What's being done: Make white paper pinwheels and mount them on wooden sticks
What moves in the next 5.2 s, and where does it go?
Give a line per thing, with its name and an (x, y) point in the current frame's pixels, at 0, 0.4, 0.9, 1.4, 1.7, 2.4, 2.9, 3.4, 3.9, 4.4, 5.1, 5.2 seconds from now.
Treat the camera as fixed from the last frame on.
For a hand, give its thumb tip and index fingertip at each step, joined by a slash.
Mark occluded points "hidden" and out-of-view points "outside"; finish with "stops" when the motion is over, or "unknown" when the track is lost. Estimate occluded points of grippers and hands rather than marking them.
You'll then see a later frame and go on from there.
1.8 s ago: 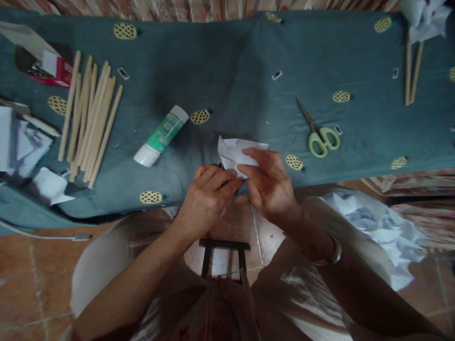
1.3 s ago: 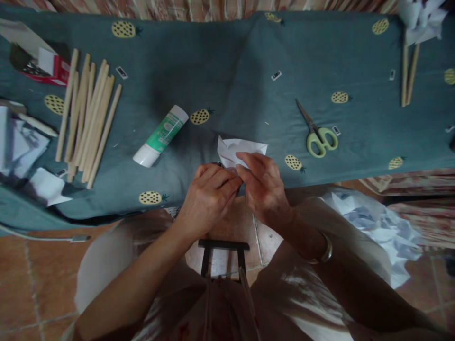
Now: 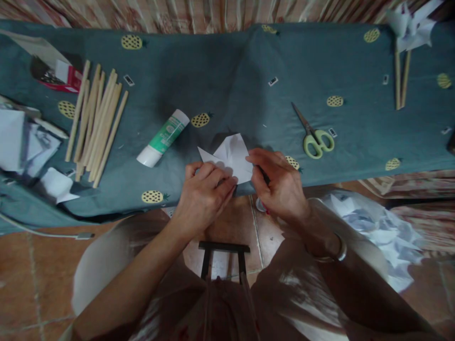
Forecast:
right hand: (258, 170)/(243, 163) (258, 174)/(246, 170) (245, 174)/(243, 174) (240, 170)/(237, 173) (238, 170)/(236, 173) (237, 170)/(235, 173) (238, 171)/(236, 172) (238, 170)/(236, 172) (238, 171)/(229, 169) (239, 176)/(228, 178) (247, 177)/(226, 172) (251, 174)/(232, 165)

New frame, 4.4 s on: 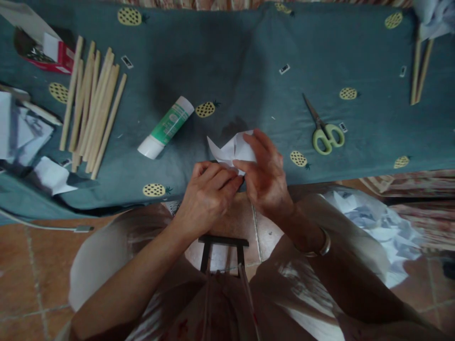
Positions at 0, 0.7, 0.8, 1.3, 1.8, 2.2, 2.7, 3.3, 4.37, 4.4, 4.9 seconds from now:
white paper pinwheel: (232, 156) (234, 155) (235, 155) (234, 157) (236, 157) (236, 157) (235, 157) (235, 156) (243, 154) stops
left hand: (240, 186)/(244, 181) (240, 184)/(243, 176) (241, 184)/(244, 176) (240, 184)/(244, 177) (240, 183)/(243, 176) (240, 183)/(244, 176) (241, 183)/(243, 176) (240, 183)/(243, 174) (229, 166)/(251, 146) (229, 165)/(251, 145) (230, 159)/(256, 140)
right hand: (245, 170)/(233, 172) (254, 171)/(233, 165) (258, 168)/(239, 158) (255, 153)/(250, 152) (255, 157)/(247, 157) (256, 160)/(247, 157) (254, 162)/(246, 159) (255, 161)/(244, 160) (255, 151)/(251, 134) stops

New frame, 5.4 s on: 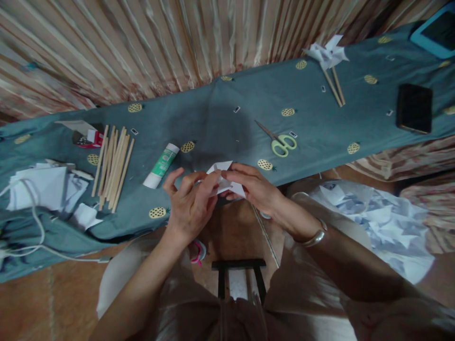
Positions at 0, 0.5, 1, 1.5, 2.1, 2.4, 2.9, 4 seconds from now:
white paper pinwheel: (223, 179) (226, 183) (219, 175) (210, 174) (202, 175) (202, 175) (202, 173) (201, 170)
left hand: (213, 187)/(227, 168) (216, 191)/(232, 176) (210, 192)/(204, 163) (208, 180)/(210, 179) (207, 178)/(205, 174) (206, 176)/(204, 173) (203, 177)/(203, 175) (203, 174)/(203, 172)
right hand: (220, 173)/(220, 174) (221, 184)/(219, 178) (221, 174)/(221, 161) (210, 174)/(216, 150) (206, 175)/(209, 151) (205, 174)/(209, 150) (198, 172)/(207, 157) (209, 167)/(208, 173)

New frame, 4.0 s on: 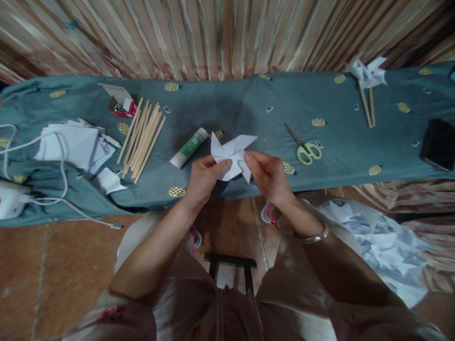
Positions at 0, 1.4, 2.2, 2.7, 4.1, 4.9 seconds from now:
white paper pinwheel: (232, 157) (238, 161) (238, 166) (238, 166) (233, 151) (256, 156)
left hand: (235, 161)/(232, 160) (239, 165)/(236, 165) (241, 170)/(238, 167) (242, 171)/(238, 165) (237, 156)/(234, 154) (256, 159)/(253, 158)
right hand: (243, 156)/(235, 162) (245, 155)/(245, 167) (237, 164)/(238, 160) (234, 167)/(238, 161) (262, 116)/(259, 119) (107, 133)/(107, 136)

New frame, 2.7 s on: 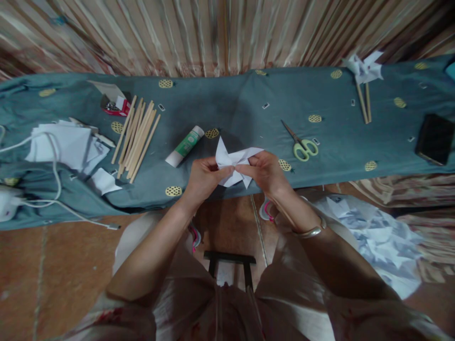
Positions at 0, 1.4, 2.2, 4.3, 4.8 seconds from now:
white paper pinwheel: (234, 164) (229, 149) (253, 153) hidden hidden
left hand: (238, 169)/(235, 164) (233, 154)/(230, 152) (253, 157)/(250, 155) unknown
right hand: (229, 165)/(235, 159) (257, 113)/(254, 116) (99, 132)/(99, 135) unknown

